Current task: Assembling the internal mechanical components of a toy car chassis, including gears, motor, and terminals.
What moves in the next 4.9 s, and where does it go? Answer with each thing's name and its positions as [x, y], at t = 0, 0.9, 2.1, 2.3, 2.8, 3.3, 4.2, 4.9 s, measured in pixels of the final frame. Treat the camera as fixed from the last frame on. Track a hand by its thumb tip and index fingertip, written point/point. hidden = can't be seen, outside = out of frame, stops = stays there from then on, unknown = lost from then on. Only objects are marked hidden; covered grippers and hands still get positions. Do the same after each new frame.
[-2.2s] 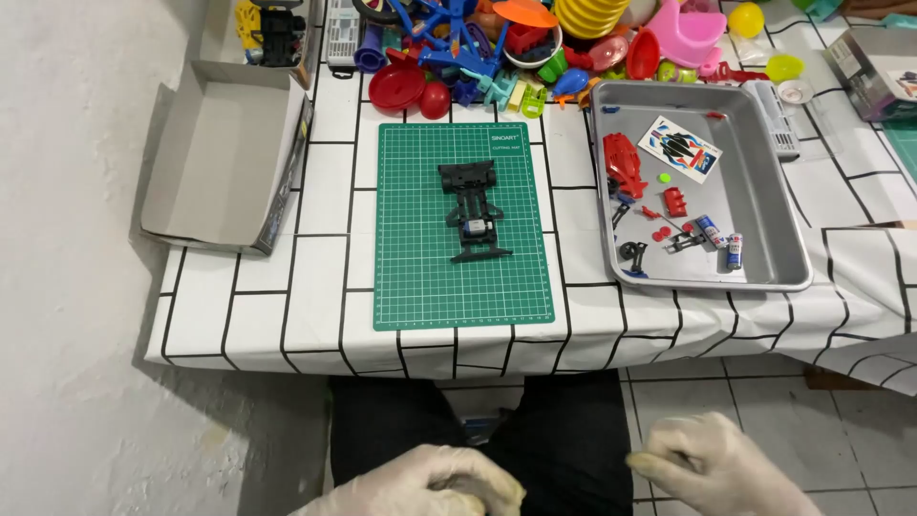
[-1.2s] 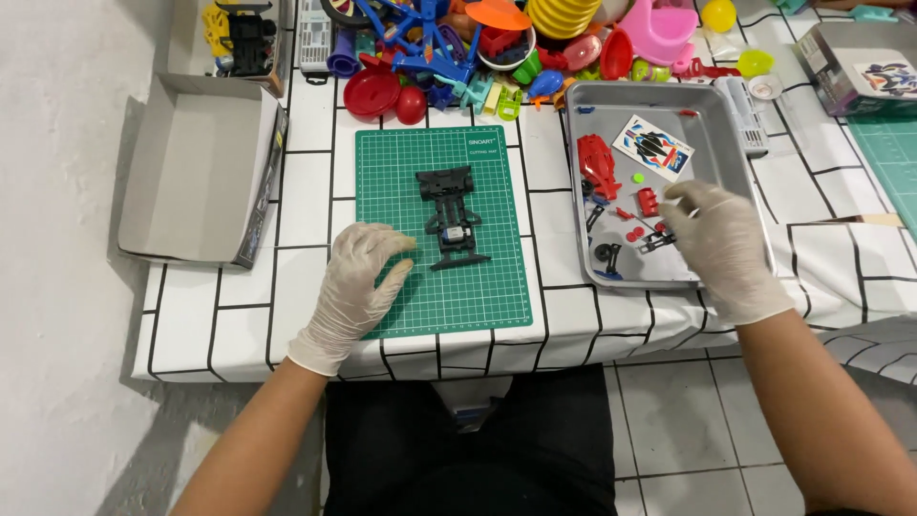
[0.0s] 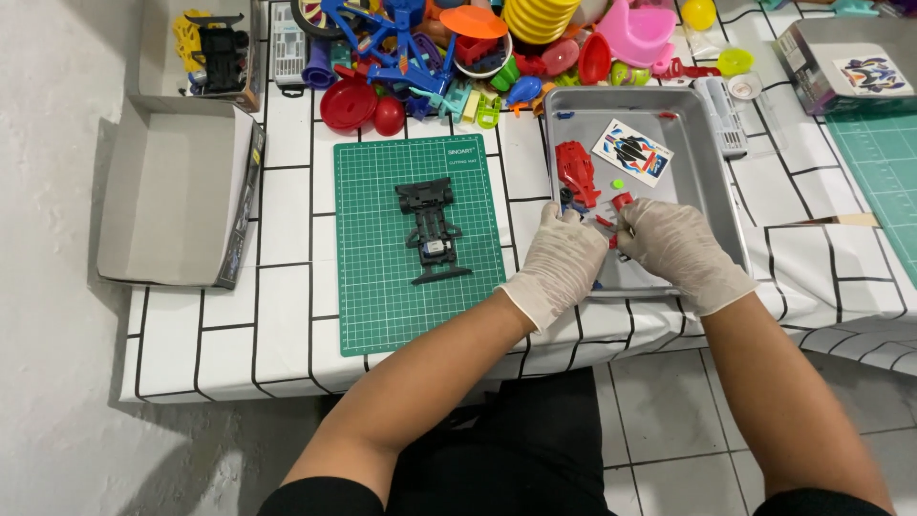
small black wheel: hidden [461, 272] [434, 294] [433, 295] [437, 305] [441, 303] [431, 311] [430, 295]
thin metal axle: hidden [510, 263] [453, 298] [453, 298] [450, 306] [451, 304] [451, 292] [434, 276]
left hand: [578, 259]/[583, 255] [455, 274]/[461, 248] [429, 303]/[440, 277] [430, 303]/[439, 278] [441, 319]/[438, 292] [447, 314]/[443, 284] [423, 315]/[434, 300] [420, 293]/[427, 281]
right hand: [619, 231]/[632, 236] [508, 287]/[509, 259] [477, 294]/[449, 281] [474, 296]/[459, 287] [468, 307]/[456, 295] [452, 302]/[451, 311] [517, 422]/[470, 406] [435, 319]/[440, 272]

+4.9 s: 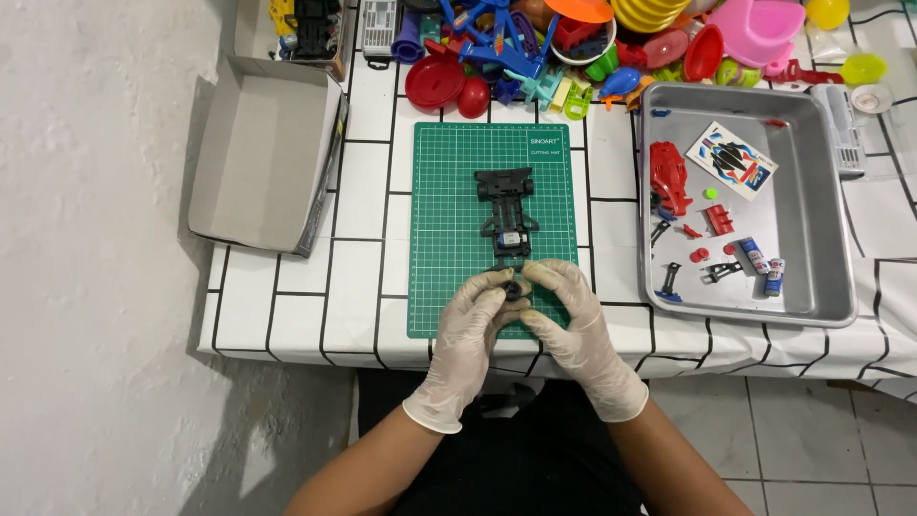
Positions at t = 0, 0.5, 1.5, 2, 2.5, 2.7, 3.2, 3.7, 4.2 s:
small black wheel: [513, 290] [553, 282] [564, 272] [534, 279] [535, 277] [535, 278] [544, 277] [548, 276] hidden
thin metal axle: [520, 271] [579, 273] [599, 270] hidden hidden hidden hidden [523, 269] [575, 264]
left hand: [505, 288]/[511, 275] [533, 296]/[533, 272] [493, 273]/[488, 251] [520, 282]/[515, 224] [524, 285]/[516, 224] [523, 282]/[517, 223] [520, 280]/[516, 223] [526, 281]/[521, 224] [567, 269]/[568, 263]
right hand: [517, 316]/[526, 268] [543, 296]/[553, 268] [558, 277]/[569, 256] [523, 286]/[532, 266] [524, 283]/[532, 265] [526, 282]/[532, 266] [535, 283]/[540, 265] [539, 283]/[549, 268] [563, 289]/[584, 253]

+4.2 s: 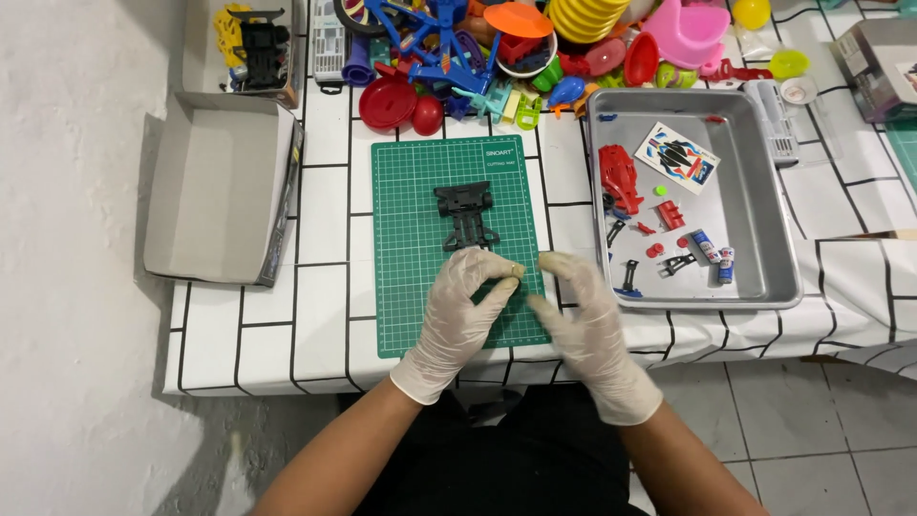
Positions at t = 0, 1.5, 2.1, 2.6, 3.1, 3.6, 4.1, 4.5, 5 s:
small black wheel: hidden [564, 229] hidden hidden hidden hidden [497, 271] [560, 272] [529, 286]
thin metal axle: [530, 272] [573, 193] [484, 164] [468, 184] [450, 208] [428, 235] [482, 257] [531, 254] [507, 267]
small lime green gear: [661, 189] [578, 208] [488, 181] [463, 200] [428, 264] [445, 249] [475, 237] [470, 220] [476, 220]
left hand: [523, 279]/[523, 273] [576, 213]/[572, 202] [487, 179]/[488, 178] [457, 200]/[459, 202] [418, 264]/[420, 272] [439, 250]/[440, 247] [473, 237]/[476, 232] [468, 222]/[462, 226] [474, 220]/[467, 227]
right hand: [522, 298]/[539, 261] [577, 207]/[579, 195] [492, 288]/[490, 282] [496, 286]/[500, 268] [500, 242]/[498, 222] [491, 249]/[480, 225] [481, 282]/[484, 258] [552, 281]/[561, 252] [516, 296]/[526, 275]

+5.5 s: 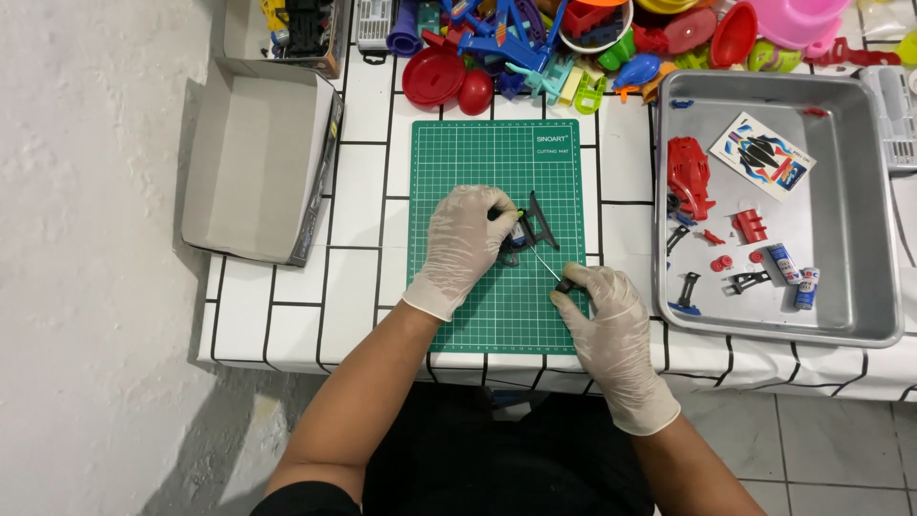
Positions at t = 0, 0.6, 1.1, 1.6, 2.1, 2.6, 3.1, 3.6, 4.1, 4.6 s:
small black wheel: [565, 285] [559, 285] [552, 283] [552, 281] [575, 314] [532, 331] [470, 352] [412, 337] [418, 207] [420, 214]
thin metal axle: [545, 264] [541, 260] [534, 254] [534, 252] [551, 280] [533, 301] [514, 324] [652, 271] [498, 280] hidden
small lime green gear: [520, 214] [520, 214] [521, 213] [517, 209] [479, 202] stops
left hand: [516, 217]/[509, 223] [515, 215]/[512, 223] [516, 215]/[511, 223] [511, 210]/[507, 217] [473, 202]/[470, 208] [522, 296]/[527, 277] [521, 342]/[515, 319] [460, 328]/[466, 307] [442, 201]/[446, 183] [443, 217]/[452, 192]
right hand: [552, 294]/[566, 273] [547, 294]/[559, 274] [535, 289]/[551, 273] [534, 282]/[550, 272] [560, 314]/[573, 294] [536, 312]/[537, 291] [518, 318]/[516, 325] [675, 263]/[665, 255] [513, 276]/[507, 264] [472, 291]/[486, 273]

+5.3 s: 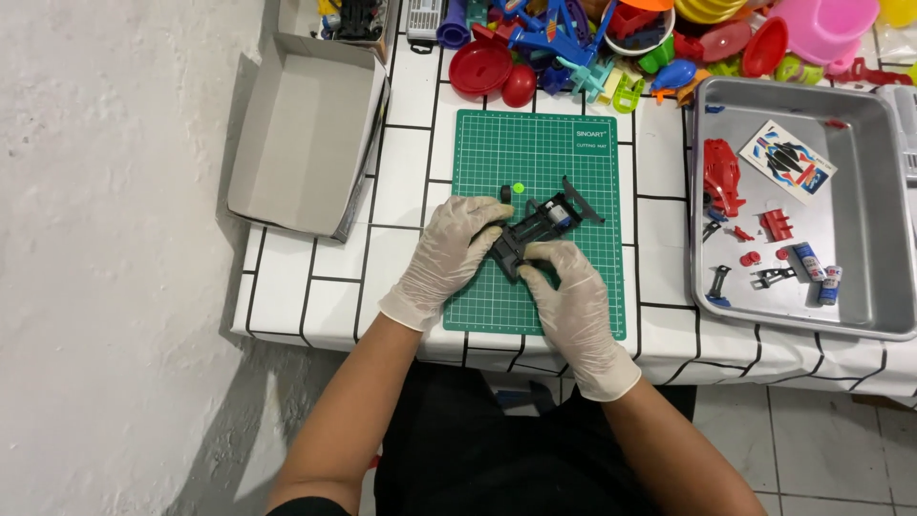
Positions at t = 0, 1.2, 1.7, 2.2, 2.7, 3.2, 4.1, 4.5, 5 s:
black toy car chassis: [537, 229] [562, 193] [559, 190] [558, 187] [557, 191] [520, 231] stops
small black wheel: [532, 262] [613, 225] hidden hidden hidden [588, 224] stops
black wheel with metal axle: [496, 226] [519, 206] [515, 206] [514, 203] [446, 195] [472, 238] [611, 249] [596, 255] [598, 252]
left hand: [503, 229]/[513, 210] [545, 203]/[548, 188] [542, 206]/[546, 194] [541, 202]/[543, 193] [472, 190]/[469, 180] [486, 239]/[477, 234] [553, 245]/[534, 190] [542, 253]/[524, 197] [542, 251]/[523, 199]
right hand: [516, 272]/[526, 257] [597, 225]/[602, 208] [558, 243]/[571, 202] [569, 234]/[573, 213] [561, 241]/[567, 226] [495, 295]/[497, 275] [598, 258]/[616, 233] [585, 264]/[596, 240] [585, 259]/[597, 238]

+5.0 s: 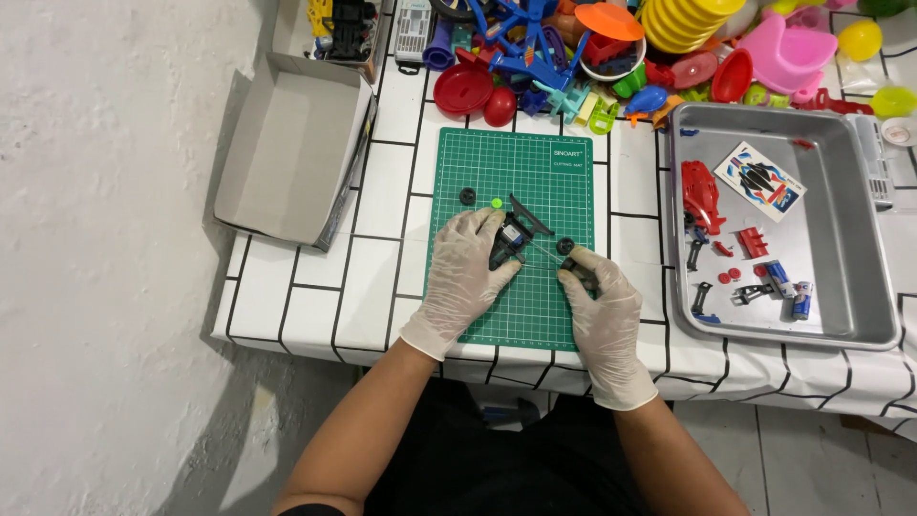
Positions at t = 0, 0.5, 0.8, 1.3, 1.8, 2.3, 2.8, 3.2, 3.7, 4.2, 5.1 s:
small lime green gear: [496, 204] [497, 202] [500, 196] [505, 195] [505, 204] [505, 215] hidden hidden hidden hidden [508, 219]
black wheel with metal axle: [570, 267] [562, 267] [560, 265] [552, 255] stops
left hand: [518, 265]/[500, 215] [489, 203]/[492, 191] [491, 209]/[493, 200] [502, 201]/[500, 197] [493, 215]/[496, 214] [501, 218]/[507, 214] [502, 221]/[507, 220] [501, 221]/[507, 221] [500, 222]/[504, 223] [505, 220]/[506, 223] [497, 220]/[499, 227]
right hand: [557, 273]/[569, 253] [552, 275]/[561, 258] [551, 272]/[560, 257] [542, 264]/[552, 246] stops

